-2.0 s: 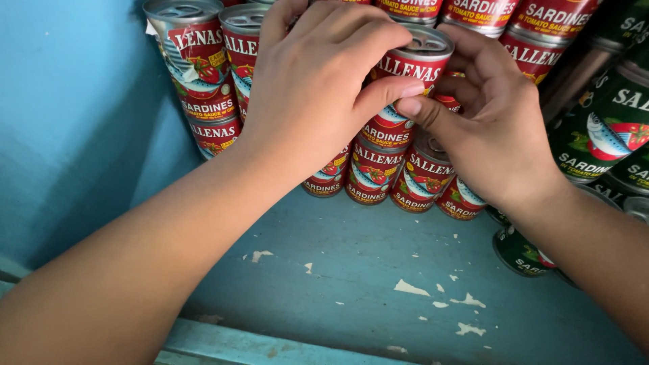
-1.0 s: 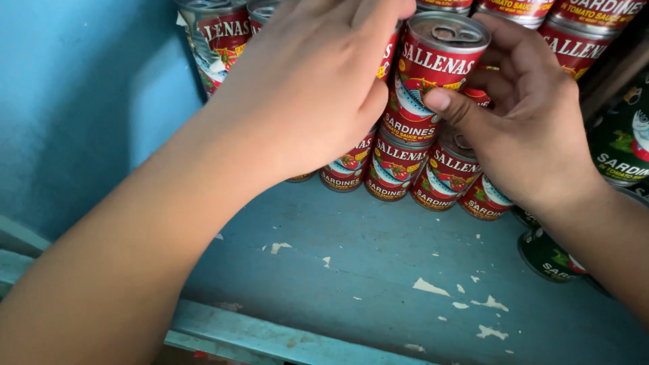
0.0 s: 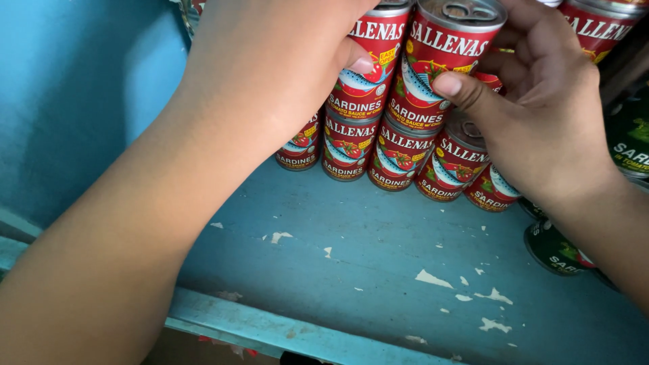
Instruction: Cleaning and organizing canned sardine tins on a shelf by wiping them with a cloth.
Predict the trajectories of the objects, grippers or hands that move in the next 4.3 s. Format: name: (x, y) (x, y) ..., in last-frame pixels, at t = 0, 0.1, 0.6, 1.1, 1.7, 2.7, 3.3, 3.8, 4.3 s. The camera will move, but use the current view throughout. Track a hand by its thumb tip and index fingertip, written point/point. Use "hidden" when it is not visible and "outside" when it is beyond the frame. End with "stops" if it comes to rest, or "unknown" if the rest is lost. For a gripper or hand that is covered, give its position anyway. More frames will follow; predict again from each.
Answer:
left hand: (353, 42)/outside (356, 43)/outside (356, 49)/outside (348, 48)/outside (347, 46)/outside (362, 64)/(357, 3) unknown
right hand: (447, 90)/(484, 8) (447, 87)/(490, 7) (446, 89)/(488, 11) (442, 86)/(487, 6) (441, 90)/(485, 6) (513, 36)/(545, 13) unknown

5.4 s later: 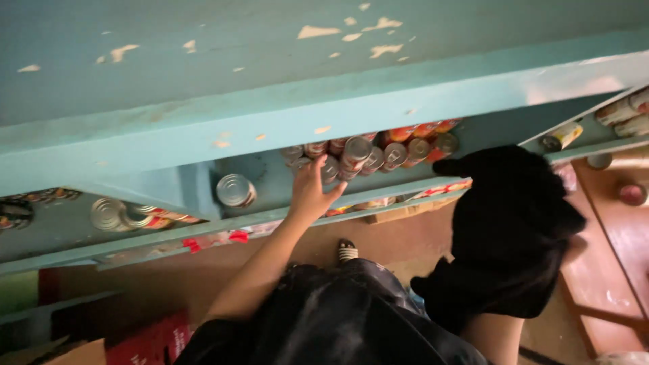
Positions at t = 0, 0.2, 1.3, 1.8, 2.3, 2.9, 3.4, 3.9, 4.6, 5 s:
black cloth: (504, 235) (478, 223) (354, 203) (369, 244) (323, 230) (235, 248) (230, 267) (219, 286) (253, 261) (235, 251)
red Sallenas sardine can: (354, 156) (351, 163) (333, 224) (325, 245) (282, 227) (248, 245) (230, 244) (260, 262) (249, 217) (248, 222)
left hand: (344, 188)/(325, 158) (364, 179)/(337, 153) (348, 213)/(309, 196) (332, 216)/(313, 211) (315, 222)/(274, 202) (283, 249)/(251, 216) (264, 240)/(249, 210) (250, 236)/(277, 229) (235, 195)/(255, 188) (262, 206)/(268, 201)
right hand: (498, 219)/(486, 203) (512, 193)/(492, 181) (366, 194)/(365, 188) (386, 234)/(390, 220) (368, 178)/(366, 175) (280, 207)/(281, 201) (320, 204)/(317, 203) (264, 246)/(265, 225) (316, 175)/(319, 171) (282, 239)/(280, 232)

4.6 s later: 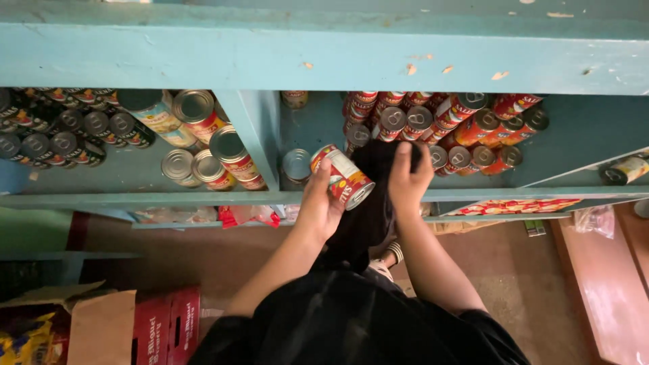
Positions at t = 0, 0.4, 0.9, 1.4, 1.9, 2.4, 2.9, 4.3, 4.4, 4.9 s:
black cloth: (371, 203) (390, 176) (377, 194) (371, 228) (367, 216) (366, 216) (365, 228) (368, 233) (364, 241) (362, 230)
red Sallenas sardine can: (342, 177) (342, 181) (346, 193) (326, 189) (336, 190) (336, 187) (336, 192) (346, 201) (347, 204) (342, 190)
left hand: (325, 158)/(333, 158) (349, 172)/(347, 171) (353, 191)/(338, 176) (302, 175)/(322, 174) (321, 175)/(333, 176) (325, 175)/(327, 171) (330, 183)/(324, 176) (345, 200)/(329, 179) (345, 206)/(324, 180) (336, 183)/(328, 173)
right hand: (404, 149)/(406, 146) (371, 200)/(373, 192) (411, 174)/(408, 169) (384, 185)/(384, 183) (376, 173)/(386, 192) (369, 184)/(379, 205) (377, 183)/(383, 189) (396, 184)/(400, 193) (394, 182)/(399, 191) (385, 186)/(383, 192)

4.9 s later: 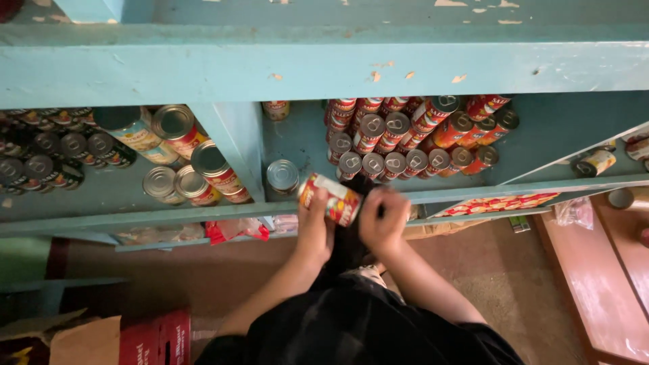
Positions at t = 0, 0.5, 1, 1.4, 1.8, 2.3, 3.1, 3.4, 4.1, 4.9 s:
black cloth: (351, 238) (352, 240) (365, 234) (355, 241) (357, 232) (349, 259) (376, 241) (370, 219) (350, 237) (358, 249)
red Sallenas sardine can: (330, 200) (334, 200) (339, 209) (336, 205) (339, 201) (324, 199) (336, 216) (336, 214) (329, 226) (336, 241)
left hand: (323, 193)/(314, 184) (331, 195)/(321, 187) (335, 200)/(320, 189) (335, 196)/(317, 183) (338, 202)/(320, 187) (305, 195)/(314, 176) (341, 242)/(344, 193) (347, 235)/(345, 197) (331, 240)/(336, 207) (340, 253)/(343, 219)
right hand: (371, 193)/(369, 200) (379, 192)/(379, 197) (394, 184)/(397, 189) (384, 190)/(385, 196) (382, 201)/(378, 211) (324, 221)/(353, 177) (375, 232)/(365, 188) (360, 189)/(352, 175) (359, 193)/(352, 186) (364, 220)/(351, 203)

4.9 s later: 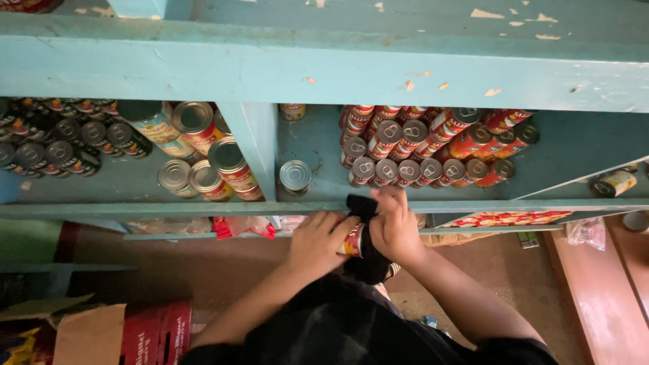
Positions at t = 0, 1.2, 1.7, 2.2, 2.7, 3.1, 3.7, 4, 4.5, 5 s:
black cloth: (369, 248) (355, 249) (361, 246) (350, 247) (359, 251) (350, 250) (344, 255) (346, 255) (355, 249) (356, 251)
red Sallenas sardine can: (346, 239) (337, 226) (339, 235) (332, 231) (333, 238) (331, 238) (328, 232) (332, 233) (336, 237) (338, 240)
left hand: (349, 251)/(354, 218) (339, 242)/(347, 212) (344, 251)/(348, 217) (339, 252)/(340, 216) (340, 254)/(337, 221) (336, 252)/(337, 220) (331, 247)/(333, 217) (334, 246)/(338, 218) (338, 245)/(342, 217) (341, 251)/(348, 219)
right hand: (376, 220)/(365, 203) (373, 213)/(371, 202) (373, 214)/(375, 197) (362, 225)/(357, 216) (357, 217)/(351, 196) (357, 220)/(355, 197) (356, 223)/(344, 203) (360, 223)/(351, 211) (370, 212)/(362, 199) (368, 217)/(364, 210)

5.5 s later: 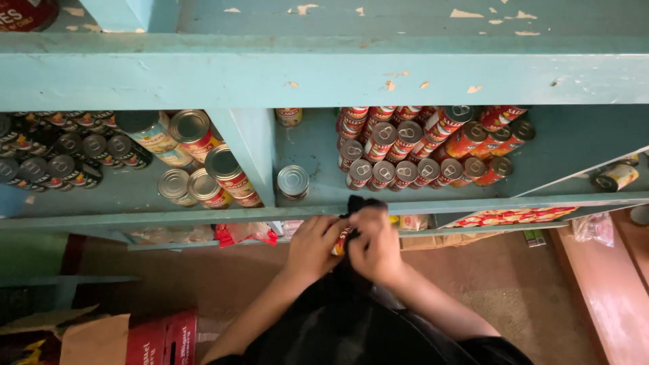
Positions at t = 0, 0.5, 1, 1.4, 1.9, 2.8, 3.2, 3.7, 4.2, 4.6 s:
black cloth: (355, 248) (359, 249) (361, 252) (355, 253) (363, 244) (394, 229) (393, 229) (395, 238) (404, 226) (404, 229)
red Sallenas sardine can: (337, 241) (341, 240) (343, 248) (335, 242) (345, 248) (376, 236) (380, 233) (388, 239) (387, 234) (396, 249)
left hand: (342, 255)/(348, 223) (344, 251)/(348, 220) (343, 252)/(348, 226) (340, 252)/(344, 224) (347, 260)/(350, 228) (379, 239)/(375, 212) (383, 238)/(385, 211) (388, 235)/(392, 214) (395, 240)/(397, 214) (399, 251)/(400, 224)
right hand: (366, 228)/(356, 216) (374, 220)/(368, 209) (374, 222)/(367, 217) (370, 222)/(364, 220) (375, 217)/(371, 218) (398, 214)/(400, 204) (404, 218)/(403, 208) (410, 224)/(405, 219) (415, 226)/(421, 216) (418, 224)/(422, 215)

